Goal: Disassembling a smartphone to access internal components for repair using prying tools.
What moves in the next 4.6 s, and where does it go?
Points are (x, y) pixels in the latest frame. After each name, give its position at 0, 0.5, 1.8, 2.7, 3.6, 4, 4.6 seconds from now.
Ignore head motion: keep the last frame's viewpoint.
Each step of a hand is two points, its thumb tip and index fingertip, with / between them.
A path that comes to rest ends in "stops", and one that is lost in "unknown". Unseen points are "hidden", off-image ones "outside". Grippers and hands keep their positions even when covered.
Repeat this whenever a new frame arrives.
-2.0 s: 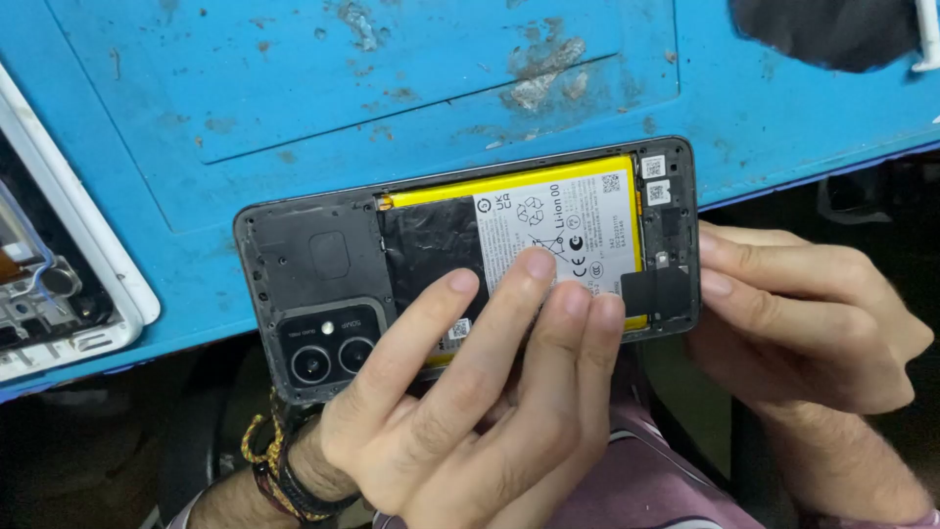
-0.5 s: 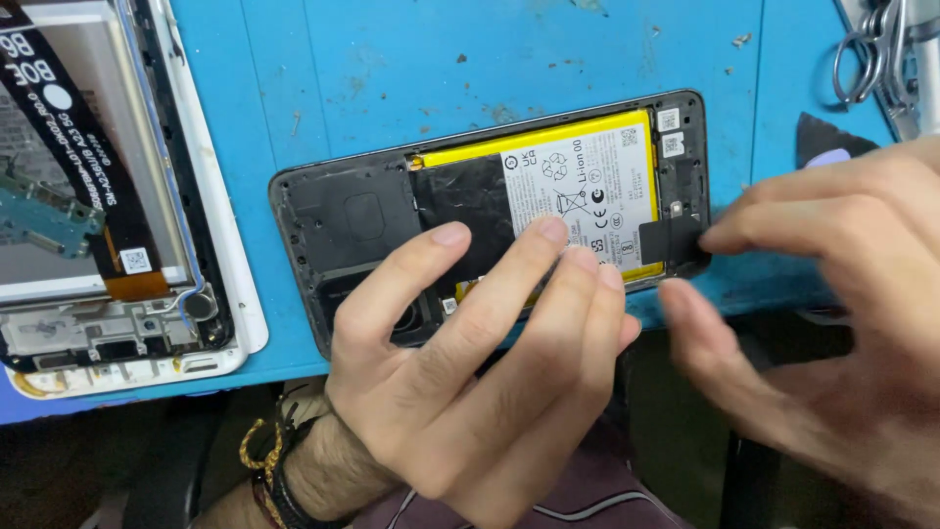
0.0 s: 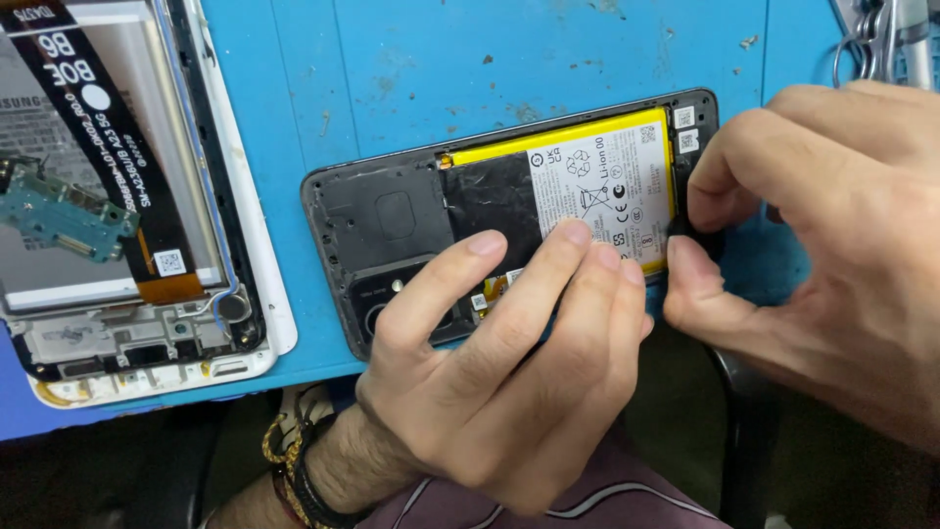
black smartphone with exposed yellow-edged battery: (514, 223) (527, 233) (521, 242) (523, 234) (527, 223) (556, 229) (579, 267)
left hand: (629, 282)/(644, 275) (662, 272)/(692, 237) (681, 299)/(679, 243) (659, 292)/(665, 255) (680, 276)/(703, 250) (692, 277)/(714, 259) (780, 268)/(811, 256)

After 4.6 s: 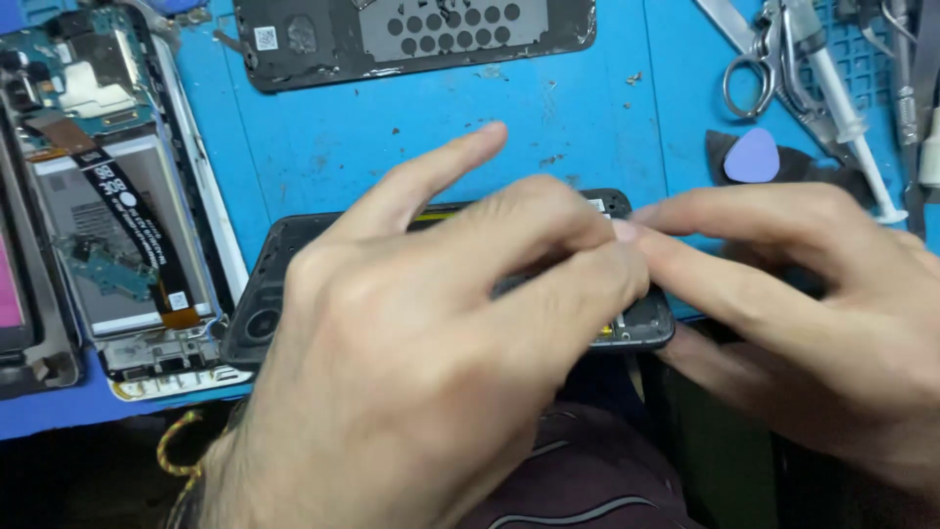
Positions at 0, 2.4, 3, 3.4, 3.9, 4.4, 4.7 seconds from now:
black smartphone with exposed yellow-edged battery: (455, 276) (456, 299) (446, 309) (448, 305) (449, 293) stops
left hand: (596, 269)/(605, 257) (578, 296)/(586, 276) (571, 279)/(579, 244) (582, 294)/(591, 274) (586, 298)/(587, 281) (577, 290)/(588, 265) (583, 296)/(600, 267)
right hand: (660, 306)/(637, 249) (783, 445)/(832, 496) (820, 444)/(810, 446) (837, 393)/(800, 441) (831, 387)/(802, 425) (818, 414)/(806, 427) (846, 374)/(806, 422)

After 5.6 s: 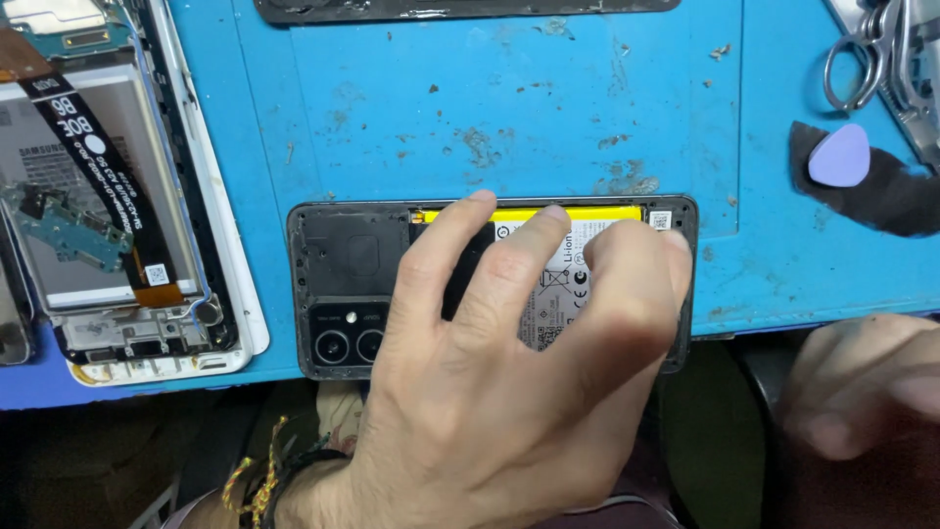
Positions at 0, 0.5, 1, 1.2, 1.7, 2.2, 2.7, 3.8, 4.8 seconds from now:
black smartphone with exposed yellow-edged battery: (491, 287) (492, 291) (502, 293) (511, 286) hidden hidden hidden hidden (718, 290)
lavender plastic prying pick: (840, 157) (840, 157) (840, 157) (840, 157) (840, 157) (840, 157) (840, 157) outside (811, 345)
left hand: (635, 290)/(677, 236) (623, 345)/(587, 204) (658, 373)/(593, 220) (686, 285)/(650, 261) unknown
right hand: (905, 394)/(869, 399) (908, 359)/(859, 371) (919, 182)/outside outside outside outside outside outside (860, 321)/outside

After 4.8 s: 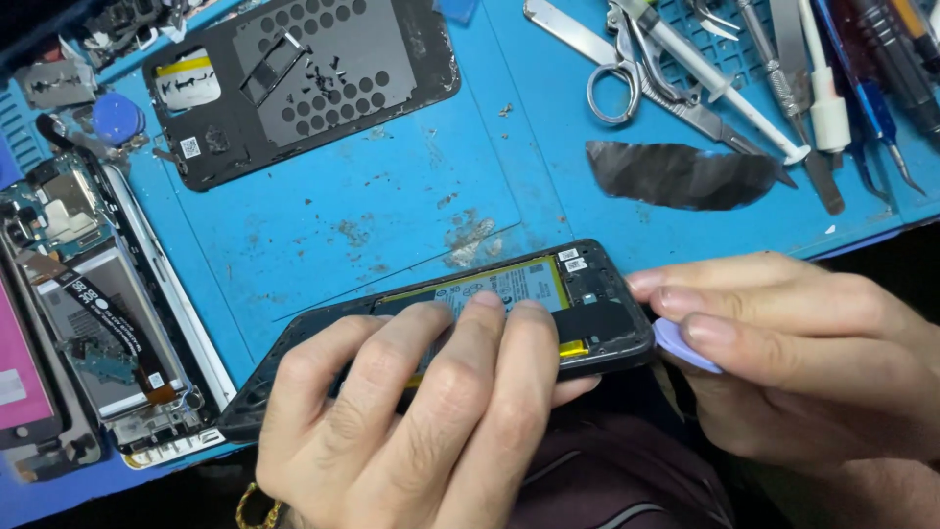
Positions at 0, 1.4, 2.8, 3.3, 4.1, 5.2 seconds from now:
black smartphone with exposed yellow-edged battery: (448, 338) (419, 349) (394, 365) (391, 377) (395, 361) (397, 365)
lavender plastic prying pick: (686, 345) (701, 375) (732, 337) (731, 358) (744, 353) (728, 371)
left hand: (582, 333)/(539, 301) (590, 381)/(541, 320) (501, 330)/(525, 314) (511, 332)/(529, 326) (539, 354)/(448, 346) (528, 360)/(454, 337)
right hand: (658, 323)/(696, 332) (650, 438)/(672, 366) (682, 341)/(738, 343) (714, 386)/(718, 333) (698, 412)/(735, 362) (728, 435)/(715, 368)

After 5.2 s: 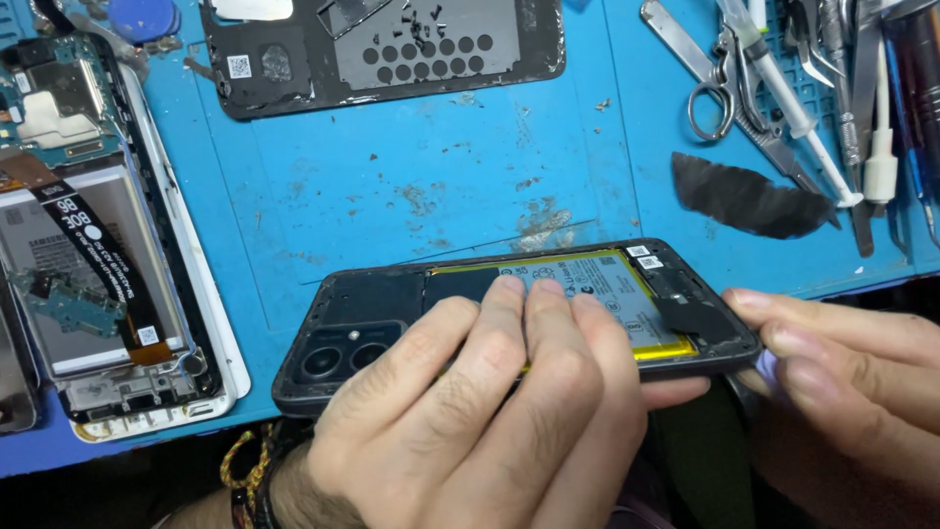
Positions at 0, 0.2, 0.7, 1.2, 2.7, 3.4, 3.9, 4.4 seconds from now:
black smartphone with exposed yellow-edged battery: (519, 322) (517, 320) (512, 317) (501, 310) (384, 369) (434, 332) (410, 351) (417, 374)
lavender plastic prying pick: (768, 369) (764, 376) (769, 378) (769, 353) hidden hidden hidden (548, 376)
left hand: (682, 328)/(600, 297) (685, 340)/(597, 295) (679, 336)/(603, 297) (598, 279)/(594, 295) (455, 399)/(378, 405) (431, 387)/(347, 385) (446, 382)/(371, 385) (439, 397)/(370, 403)
right hand: (784, 426)/(789, 362) (785, 427)/(774, 361) (702, 411)/(770, 352) (756, 412)/(791, 387) (568, 412)/(549, 394) (633, 362)/(637, 335) (568, 374)/(564, 384) (552, 443)/(520, 404)

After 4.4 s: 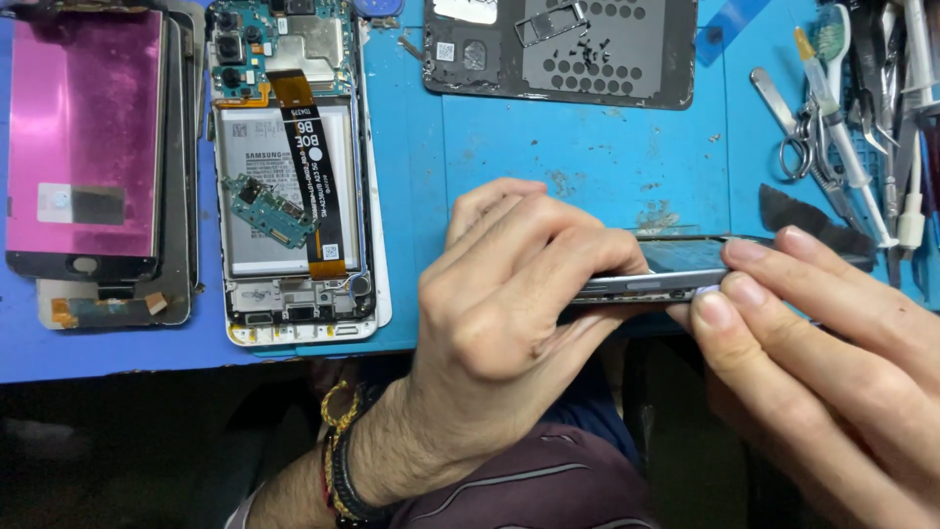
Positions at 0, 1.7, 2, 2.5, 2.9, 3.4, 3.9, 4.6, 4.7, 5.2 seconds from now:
black smartphone with exposed yellow-edged battery: (609, 279) (631, 271) (619, 286) (606, 271) (610, 281) (603, 281) (609, 283) (613, 285) (614, 286) (669, 279)
lavender plastic prying pick: (705, 295) (716, 312) (736, 324) (765, 341) (786, 353) (717, 356) (722, 356) (730, 369) (760, 379) (893, 274)
left hand: (649, 285)/(632, 263) (639, 273)/(605, 250) (594, 298)/(592, 265) (581, 346)/(547, 234) (558, 376)/(530, 231) (534, 358)/(523, 261) (533, 367)/(523, 245) (553, 363)/(540, 219) (563, 379)/(555, 231) (740, 344)/(742, 191)
right hand: (691, 359)/(689, 310) (693, 312)/(741, 322) (704, 396)/(712, 398) (708, 407)/(663, 365) (763, 362)/(783, 343) (733, 370)/(715, 352) (738, 365)/(715, 346) (735, 361)/(721, 356) (754, 381)/(754, 363) (856, 267)/(878, 245)

